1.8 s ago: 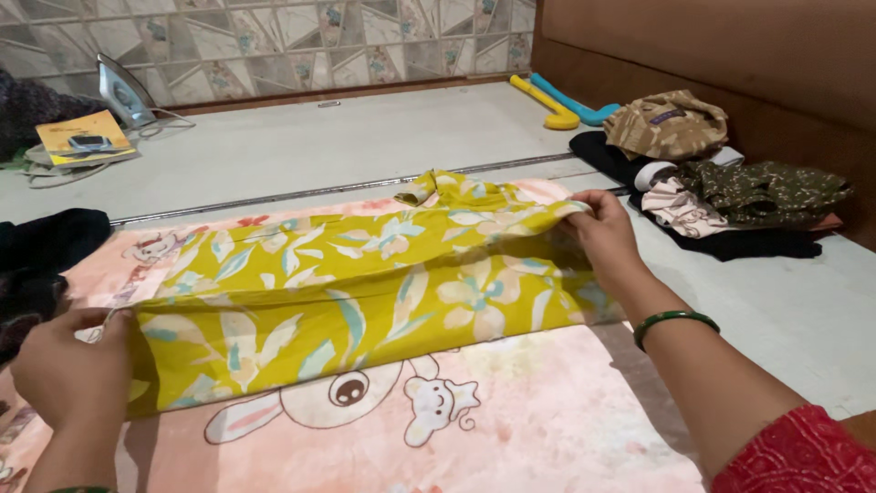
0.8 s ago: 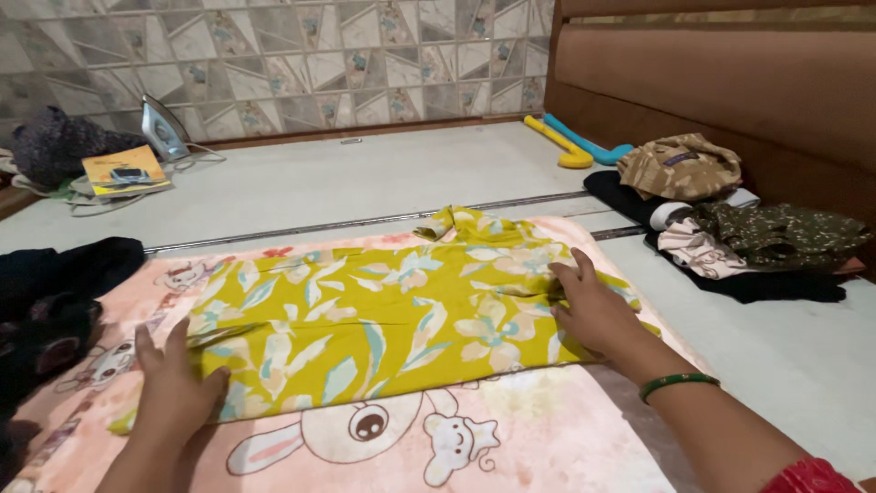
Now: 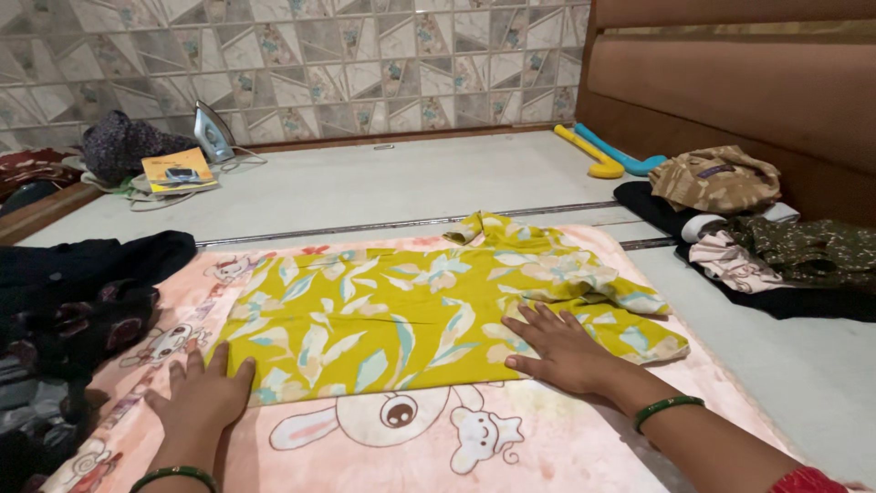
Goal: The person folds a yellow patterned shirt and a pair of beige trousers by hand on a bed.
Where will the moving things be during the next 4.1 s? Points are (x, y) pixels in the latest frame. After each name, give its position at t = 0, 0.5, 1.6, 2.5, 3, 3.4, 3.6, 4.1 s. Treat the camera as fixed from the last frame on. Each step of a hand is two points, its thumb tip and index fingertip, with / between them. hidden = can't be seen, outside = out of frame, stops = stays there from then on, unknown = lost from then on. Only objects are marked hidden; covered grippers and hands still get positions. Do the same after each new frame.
yellow floral shirt: (418, 315) (418, 315) (418, 315) (418, 315) (418, 315) (418, 315) (418, 315) (392, 317)
left hand: (258, 359)/(225, 339) (449, 396)/(447, 349) (494, 352)/(489, 325) (239, 369)/(230, 341) (495, 376)/(481, 338) (514, 419)/(490, 358) (515, 416)/(492, 355) (522, 414)/(496, 353)
right hand: (511, 362)/(507, 317) (517, 367)/(513, 321) (529, 352)/(526, 311) (525, 351)/(522, 312) (491, 401)/(476, 349) (604, 409)/(584, 353) (623, 380)/(615, 345) (638, 287)/(647, 278)

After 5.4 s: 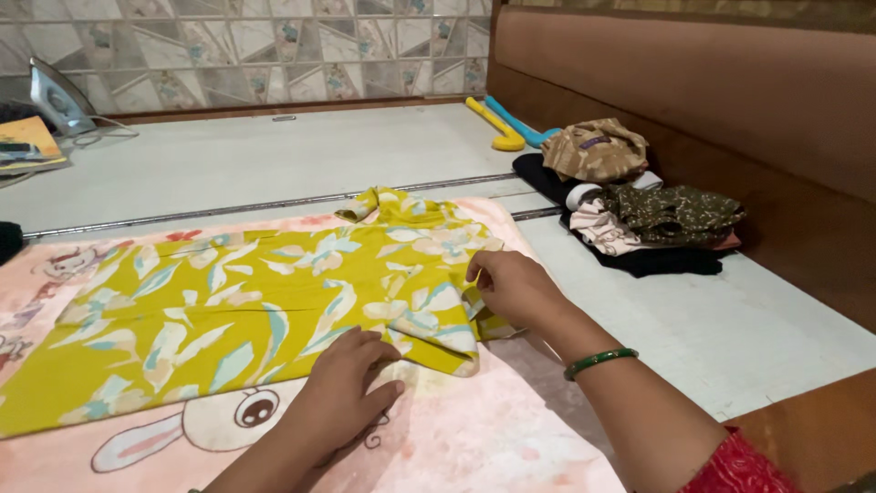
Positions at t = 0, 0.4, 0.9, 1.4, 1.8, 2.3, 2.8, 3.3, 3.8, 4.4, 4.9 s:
yellow floral shirt: (267, 304) (276, 299) (282, 299) (277, 294) (275, 295) (277, 294) (276, 294) (278, 295) (286, 294) (285, 303) (288, 296)
left hand: (400, 385)/(395, 350) (397, 375)/(392, 345) (252, 285)/(248, 282) (270, 308)/(238, 341) (275, 348)/(254, 316) (248, 307)/(240, 320) (233, 340)/(222, 296) (230, 338)/(217, 302) (221, 347)/(215, 307) (221, 356)/(211, 316) (352, 360)/(352, 321)
right hand: (488, 294)/(475, 281) (496, 305)/(484, 298) (475, 316)/(470, 311) (472, 304)/(467, 299) (480, 300)/(472, 288) (491, 304)/(484, 299) (495, 310)/(492, 305) (497, 310)/(493, 306) (417, 338)/(412, 291) (423, 336)/(429, 291) (408, 351)/(403, 302)

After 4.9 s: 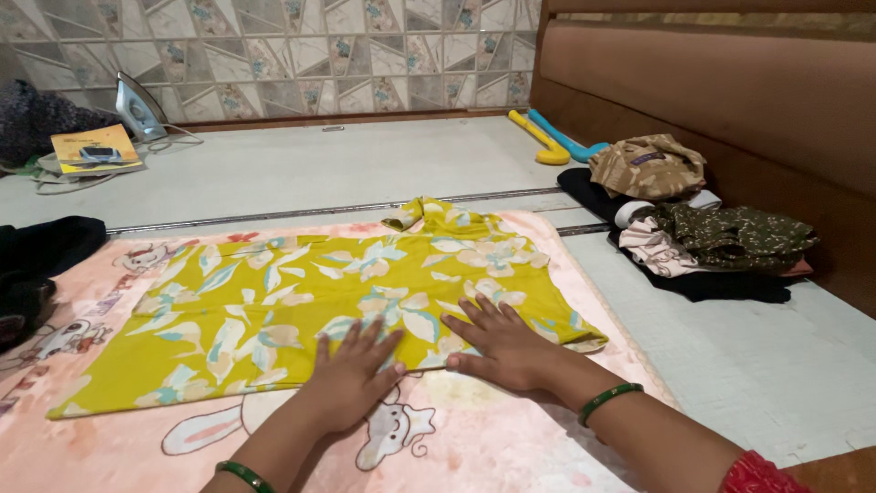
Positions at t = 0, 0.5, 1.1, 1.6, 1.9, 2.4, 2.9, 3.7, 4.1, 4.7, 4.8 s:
left hand: (395, 371)/(395, 332) (311, 338)/(291, 302) (307, 349)/(282, 320) (356, 345)/(333, 307) (364, 353)/(340, 316) (361, 354)/(334, 314) (324, 341)/(291, 314) (350, 349)/(330, 316) (348, 351)/(328, 317) (302, 353)/(271, 325) unknown
right hand: (450, 365)/(445, 317) (450, 366)/(446, 318) (454, 355)/(453, 312) (483, 302)/(498, 274) (434, 309)/(425, 279) (439, 288)/(452, 284) (416, 295)/(413, 280) (457, 312)/(469, 279) (466, 350)/(467, 305) stops

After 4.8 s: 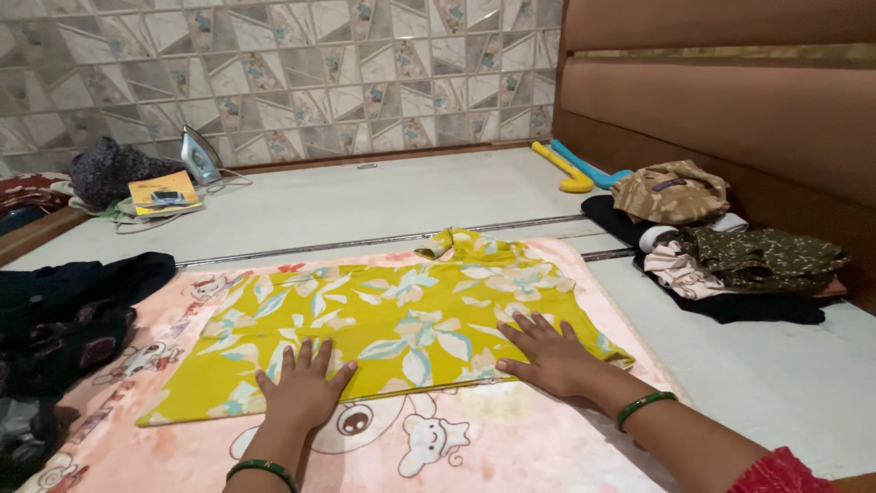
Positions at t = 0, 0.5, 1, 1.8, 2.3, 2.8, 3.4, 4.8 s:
yellow floral shirt: (386, 329) (386, 329) (386, 329) (386, 329) (386, 329) (383, 323) (373, 339) (396, 344)

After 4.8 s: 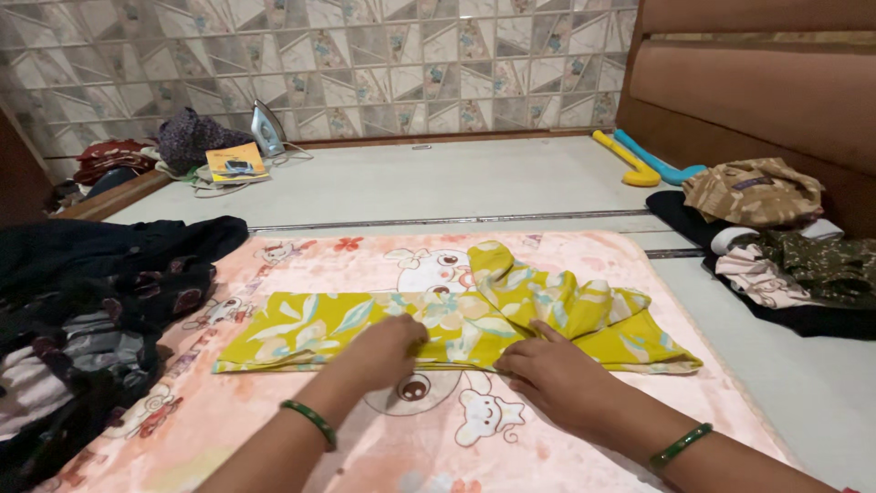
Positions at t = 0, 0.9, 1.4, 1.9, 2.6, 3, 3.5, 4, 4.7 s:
yellow floral shirt: (452, 326) (449, 327) (448, 326) (448, 326) (437, 322) (446, 324) (430, 319) (430, 328) (430, 328)
left hand: (407, 355)/(418, 340) (343, 330)/(342, 313) (435, 342)/(425, 314) (313, 336)/(292, 311) (491, 355)/(472, 326) (495, 363)/(480, 331) (492, 362)/(475, 329) (458, 357)/(448, 322) (449, 348)/(452, 308)
right hand: (509, 383)/(500, 371) (513, 376)/(511, 370) (515, 377)/(498, 347) (517, 375)/(500, 344) (593, 312)/(597, 294) (579, 317)/(576, 304) (565, 329)/(563, 317) (521, 299)/(520, 283) (502, 364)/(497, 325)

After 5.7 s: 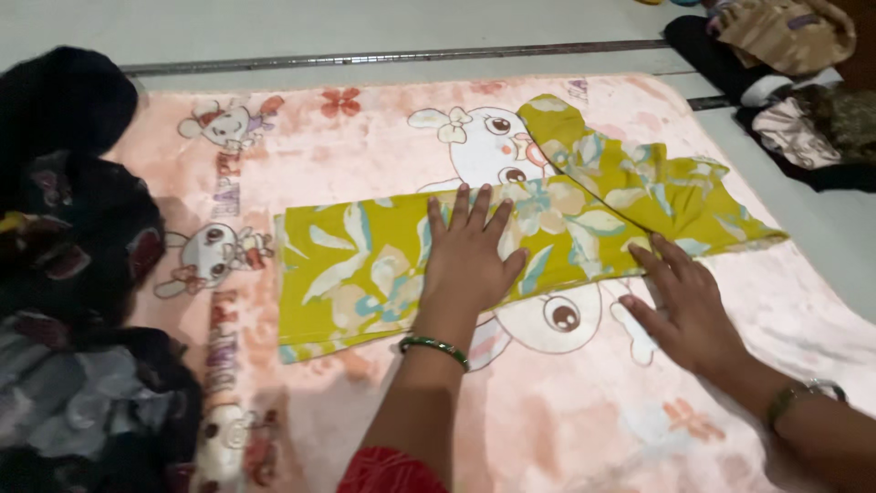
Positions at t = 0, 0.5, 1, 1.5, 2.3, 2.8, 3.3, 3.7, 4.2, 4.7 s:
yellow floral shirt: (520, 240) (520, 240) (520, 240) (520, 240) (563, 232) (579, 237) (544, 237) (522, 244) (541, 241) (524, 240)
left hand: (523, 254)/(504, 201) (526, 260)/(507, 207) (528, 264)/(508, 211) (531, 265)/(512, 208) (458, 273)/(456, 219) (606, 251)/(583, 225) (652, 211)/(653, 219) (633, 217)/(632, 220) (641, 215)/(633, 215) (653, 216)/(646, 225)
right hand: (628, 306)/(638, 250) (631, 308)/(641, 253) (633, 306)/(642, 253) (644, 299)/(656, 247) (801, 260)/(777, 243) (810, 265)/(787, 246) (789, 256)/(770, 238) (704, 181)/(687, 165) (751, 227)/(731, 209) (716, 210)/(707, 203)

